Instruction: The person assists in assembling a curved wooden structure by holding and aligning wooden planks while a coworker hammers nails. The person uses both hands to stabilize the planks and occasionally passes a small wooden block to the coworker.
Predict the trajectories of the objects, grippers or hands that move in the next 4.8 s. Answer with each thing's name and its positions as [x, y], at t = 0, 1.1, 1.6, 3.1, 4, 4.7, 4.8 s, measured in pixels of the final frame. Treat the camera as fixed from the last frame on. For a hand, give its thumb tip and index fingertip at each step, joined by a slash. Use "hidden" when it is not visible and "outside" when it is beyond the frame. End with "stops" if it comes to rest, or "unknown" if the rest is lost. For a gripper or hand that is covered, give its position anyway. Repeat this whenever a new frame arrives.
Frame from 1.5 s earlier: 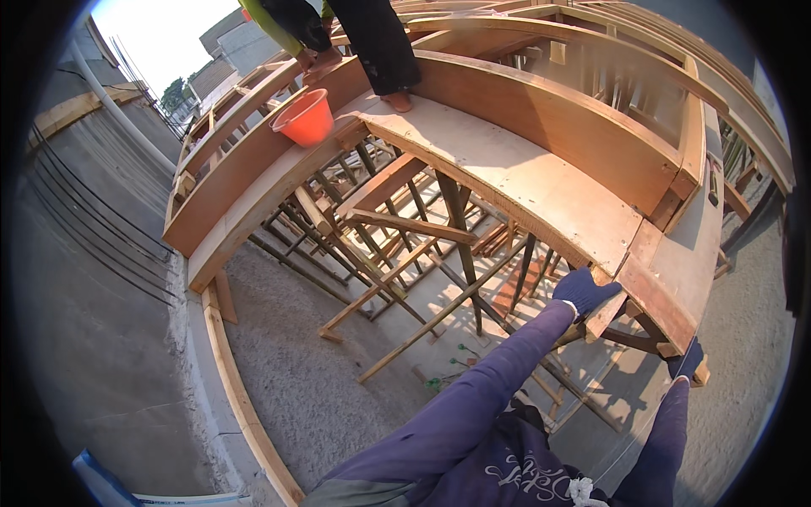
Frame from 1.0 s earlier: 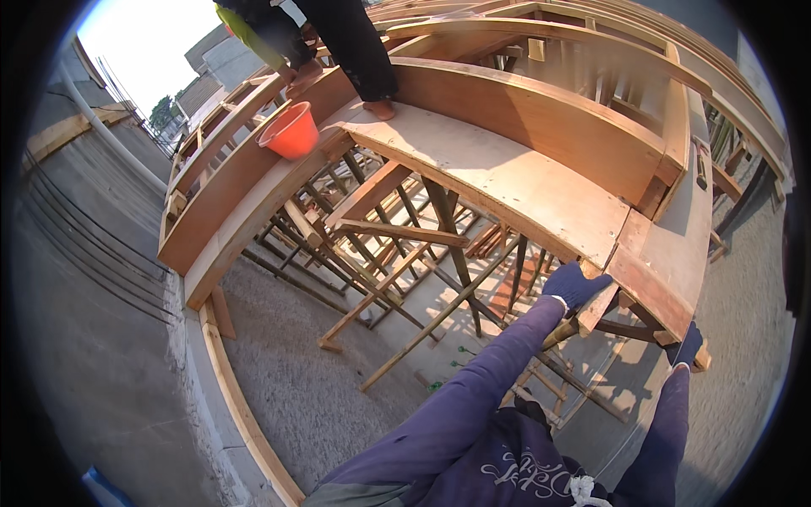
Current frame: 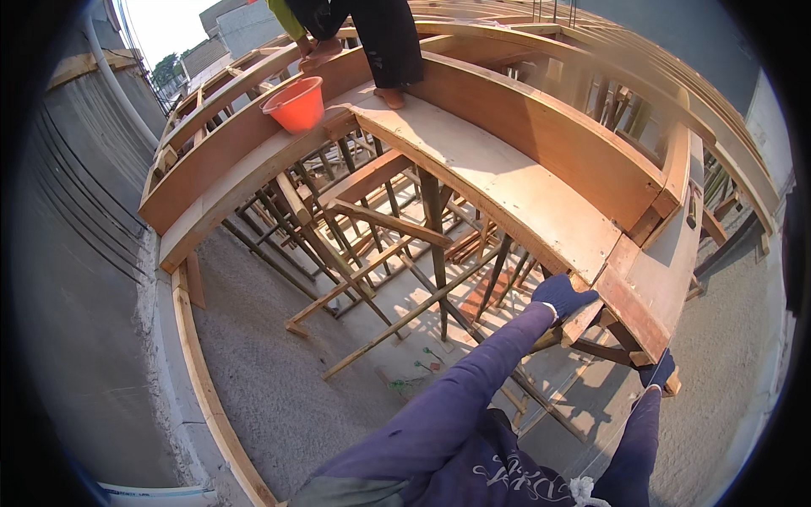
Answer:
left hand: [598, 298]/[566, 289] [598, 296]/[570, 290] [598, 297]/[569, 290] [588, 296]/[552, 287] [585, 266]/[553, 253] [589, 261]/[555, 223] [589, 267]/[559, 227]

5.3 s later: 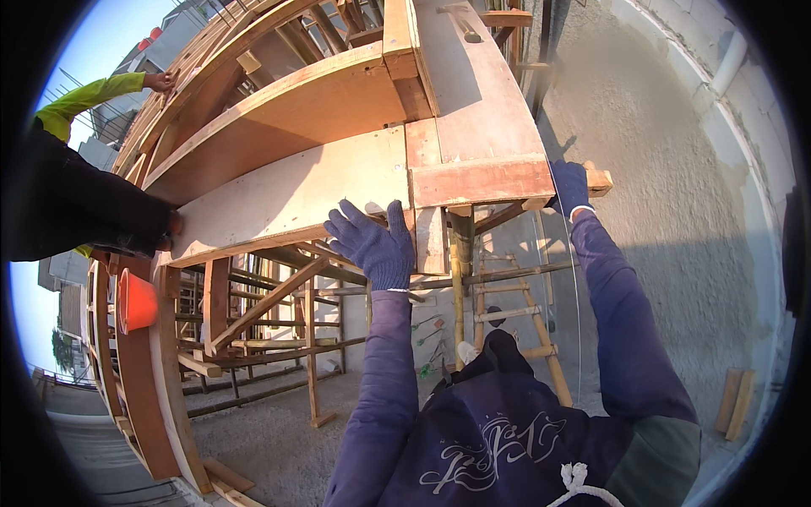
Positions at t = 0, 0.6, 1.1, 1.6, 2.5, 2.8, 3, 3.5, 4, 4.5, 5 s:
left hand: [399, 203]/[342, 203] [415, 212]/[390, 236] [417, 210]/[385, 230] [409, 215]/[393, 215] [421, 216]/[404, 224] [416, 216]/[397, 223] [413, 213]/[396, 222] [409, 216]/[393, 223] [415, 223]/[415, 217] [430, 215]/[403, 234] [435, 219]/[408, 234]
right hand: [549, 190]/[550, 173] [549, 187]/[552, 174] [544, 194]/[546, 172] [541, 191]/[541, 169] [543, 193]/[540, 168] [542, 193]/[537, 169] [538, 195]/[537, 168] [457, 270]/[454, 244] [561, 322]/[560, 278] [549, 189]/[549, 163] [551, 186]/[553, 165]

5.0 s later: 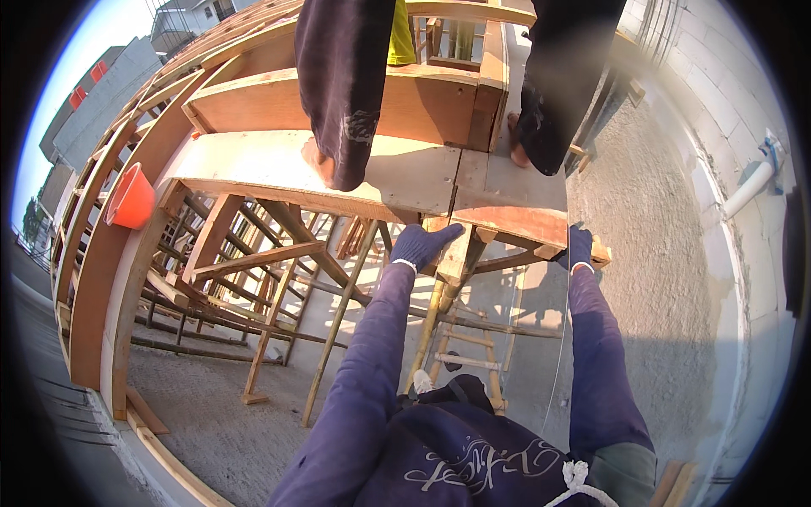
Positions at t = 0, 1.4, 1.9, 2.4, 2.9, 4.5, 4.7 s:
left hand: [461, 237]/[427, 244] [463, 231]/[430, 240] [467, 228]/[436, 239] [466, 228]/[431, 240] [462, 236]/[430, 240] [440, 223]/[416, 238] [440, 221]/[417, 235]

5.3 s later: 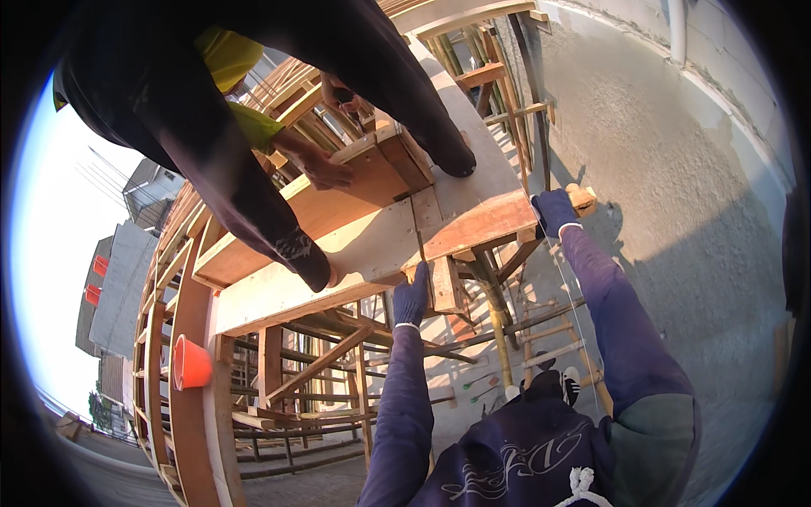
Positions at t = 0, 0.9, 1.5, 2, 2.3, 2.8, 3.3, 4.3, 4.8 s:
left hand: [423, 264]/[416, 284] [425, 264]/[418, 283] [427, 261]/[423, 283] [430, 261]/[426, 282] [428, 261]/[425, 282] [437, 264]/[425, 283] [428, 263]/[422, 279] [447, 261]/[437, 267] [442, 264]/[441, 257]
right hand: [539, 232]/[535, 204] [539, 230]/[538, 207] [545, 216]/[541, 204] [547, 221]/[542, 203] [544, 218]/[539, 201] [546, 222]/[543, 202] [542, 223]/[540, 204] [553, 207]/[556, 193] [548, 214]/[550, 196]

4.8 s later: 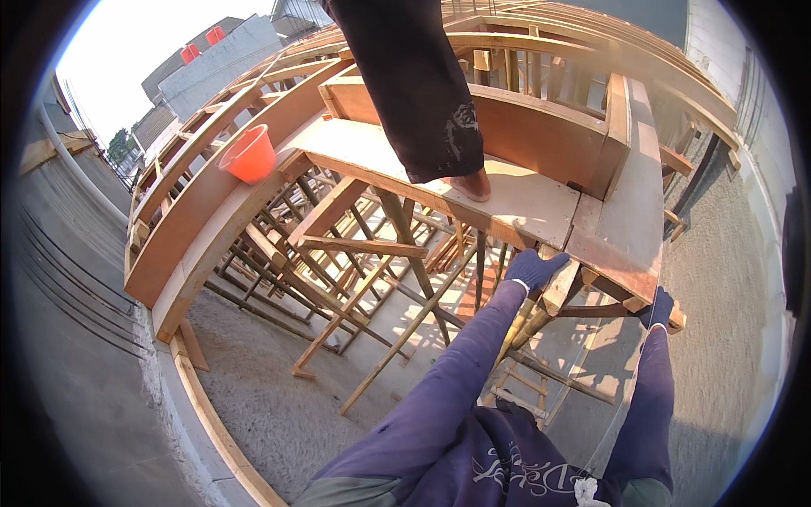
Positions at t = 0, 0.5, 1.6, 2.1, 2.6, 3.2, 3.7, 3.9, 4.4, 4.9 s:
left hand: [555, 264]/[555, 257] [561, 266]/[544, 262] [563, 261]/[534, 268] [564, 262]/[534, 269] [562, 266]/[531, 272] [541, 245]/[524, 256] [536, 252]/[526, 255] [534, 250]/[524, 253] [492, 261]/[483, 264] [540, 248]/[522, 256]

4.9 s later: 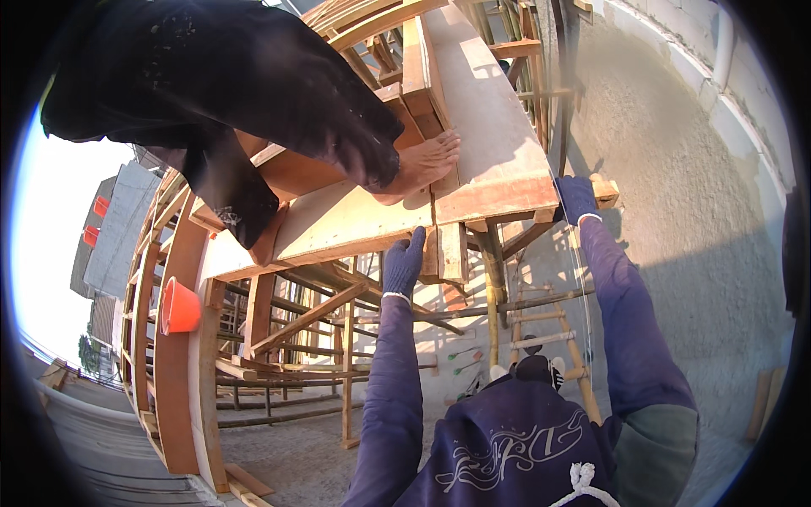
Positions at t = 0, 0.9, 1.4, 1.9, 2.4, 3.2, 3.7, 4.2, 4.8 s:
left hand: [420, 232]/[416, 248] [459, 240]/[443, 237] [452, 235]/[440, 243] [444, 233]/[434, 242] [445, 241]/[435, 239] [450, 232]/[448, 240] [441, 235]/[431, 244] [442, 237]/[434, 243] [457, 236]/[451, 239]

